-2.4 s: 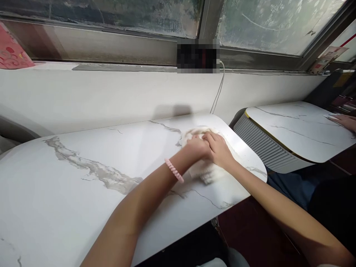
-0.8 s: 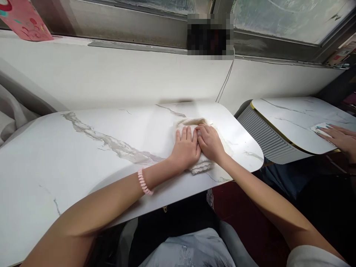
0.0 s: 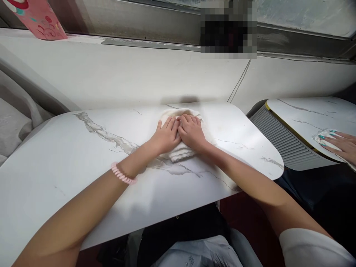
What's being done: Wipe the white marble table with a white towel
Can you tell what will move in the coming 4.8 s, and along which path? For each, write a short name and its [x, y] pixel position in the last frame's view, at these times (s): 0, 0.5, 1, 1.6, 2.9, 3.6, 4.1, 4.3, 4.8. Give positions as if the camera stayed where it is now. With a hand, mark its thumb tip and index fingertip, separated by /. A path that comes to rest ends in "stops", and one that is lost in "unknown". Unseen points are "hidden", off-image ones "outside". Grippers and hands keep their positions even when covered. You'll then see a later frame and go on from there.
white towel: [181, 135] [174, 116] [175, 116] [179, 126] [155, 131] [153, 118] [155, 133] [155, 146] [161, 171]
left hand: [182, 132]/[179, 119] [174, 111]/[174, 105] [175, 110]/[173, 102] [178, 123]/[175, 112] [159, 130]/[155, 115] [154, 111]/[154, 104] [155, 129]/[156, 118] [159, 142]/[156, 127] [158, 165]/[159, 147]
right hand: [181, 125]/[176, 122] [173, 106]/[170, 106] [174, 105]/[170, 103] [179, 117]/[175, 111] [152, 115]/[153, 119] [155, 105]/[152, 106] [157, 122]/[155, 121] [159, 134]/[156, 129] [160, 159]/[162, 156]

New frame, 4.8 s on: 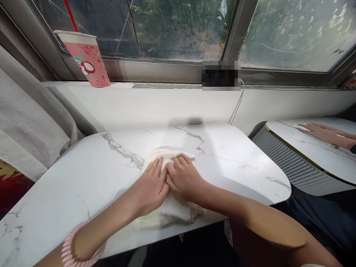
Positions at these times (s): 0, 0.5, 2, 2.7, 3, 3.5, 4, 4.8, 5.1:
white towel: [168, 186] [143, 167] [78, 233] [117, 146] [114, 143] [67, 184] [45, 226] [93, 160] [70, 218]
left hand: [166, 179]/[167, 163] [141, 160]/[145, 154] [77, 211]/[89, 185] [113, 135]/[119, 130] [111, 133]/[117, 129] [61, 173]/[71, 162] [39, 215]/[52, 185] [85, 153]/[94, 145] [62, 210]/[71, 185]
right hand: [168, 174]/[169, 172] [144, 152]/[143, 151] [77, 215]/[84, 196] [115, 135]/[117, 132] [113, 132]/[116, 130] [59, 175]/[69, 164] [33, 213]/[43, 194] [87, 151]/[92, 146] [60, 200]/[67, 184]

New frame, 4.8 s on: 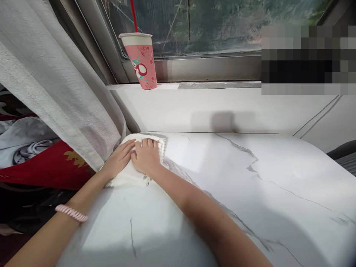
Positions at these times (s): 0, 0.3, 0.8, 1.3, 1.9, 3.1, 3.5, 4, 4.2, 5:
white towel: [136, 159] [116, 219] [148, 198] [172, 152] [180, 240] [208, 153] [231, 177] [300, 257] [300, 248] [281, 163]
left hand: [131, 152]/[138, 144] [111, 207]/[119, 185] unknown
right hand: [133, 152]/[137, 146] [111, 200]/[116, 184] [145, 186]/[143, 176] [173, 142]/[171, 139] [176, 232]/[172, 210] [208, 139]/[205, 135] [228, 158]/[222, 149] [292, 234]/[266, 195] [292, 219]/[263, 190] [280, 149]/[270, 140]

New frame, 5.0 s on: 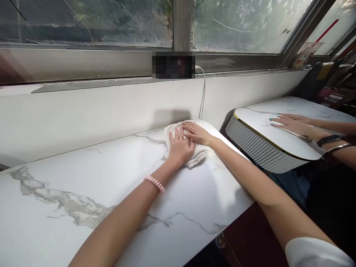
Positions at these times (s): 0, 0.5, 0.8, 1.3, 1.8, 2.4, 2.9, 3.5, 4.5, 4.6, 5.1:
white towel: [188, 144] [215, 166] [219, 175] [209, 148] [200, 130] [224, 157] [217, 180] [181, 148] [170, 146] [173, 151] [171, 202]
left hand: [193, 141]/[188, 131] [221, 167]/[212, 151] [227, 174]/[216, 156] [215, 149]/[207, 137] [203, 129]/[197, 120] [231, 157]/[220, 144] [226, 178]/[215, 159] [186, 147]/[183, 135] [172, 145]/[167, 134] [173, 151]/[168, 137] [171, 203]/[169, 174]
right hand: [183, 134]/[180, 128] [208, 159]/[201, 148] [213, 162]/[204, 152] [204, 137]/[197, 136] [197, 121]/[192, 121] [221, 147]/[212, 141] [213, 165]/[205, 158] [179, 139]/[174, 136] [167, 137]/[162, 136] [168, 141]/[163, 140] [160, 188]/[158, 175]

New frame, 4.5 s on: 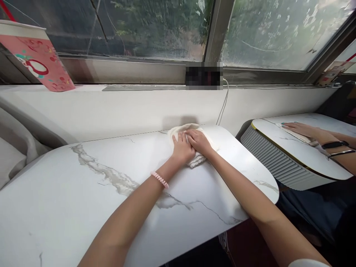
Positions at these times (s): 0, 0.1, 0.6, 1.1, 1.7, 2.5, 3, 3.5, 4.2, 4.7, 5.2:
white towel: [190, 145] [193, 149] [191, 191] [150, 195] [140, 146] [107, 218] [51, 259] [86, 169] [71, 177] outside [25, 219]
left hand: [193, 144]/[188, 134] [194, 149]/[189, 137] [191, 192]/[190, 168] [153, 196]/[155, 172] [138, 146]/[143, 135] [107, 220]/[114, 188] [47, 256]/[61, 213] [84, 170]/[96, 155] [71, 176]/[82, 159] unknown
right hand: [189, 136]/[184, 135] [190, 140]/[185, 139] [184, 177]/[181, 166] [145, 182]/[145, 176] [136, 136]/[137, 136] [91, 205]/[104, 182] [24, 245]/[37, 227] [72, 157]/[86, 152] [54, 164]/[68, 160] outside [2, 204]/[25, 194]

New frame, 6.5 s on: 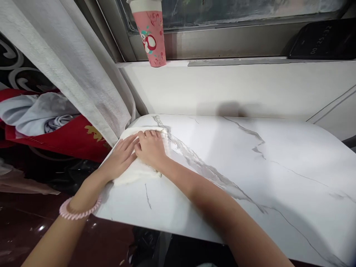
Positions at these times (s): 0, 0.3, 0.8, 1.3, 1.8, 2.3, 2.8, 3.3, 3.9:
white towel: [139, 154] [139, 180] [167, 158] [190, 130] [197, 152] [231, 214] [257, 169] [256, 135] [282, 168]
left hand: [137, 152]/[142, 139] [134, 180]/[137, 160] [167, 153]/[165, 141] [190, 124]/[191, 116] [197, 146]/[198, 135] [232, 204]/[230, 177] [260, 167]/[259, 150] [260, 130]/[257, 121] [294, 163]/[282, 147]
right hand: [138, 142]/[139, 138] [134, 168]/[134, 161] [166, 142]/[162, 142] [193, 117]/[189, 117] [199, 138]/[195, 136] [235, 191]/[223, 179] [260, 156]/[250, 149] [259, 124]/[251, 121] [291, 156]/[278, 148]

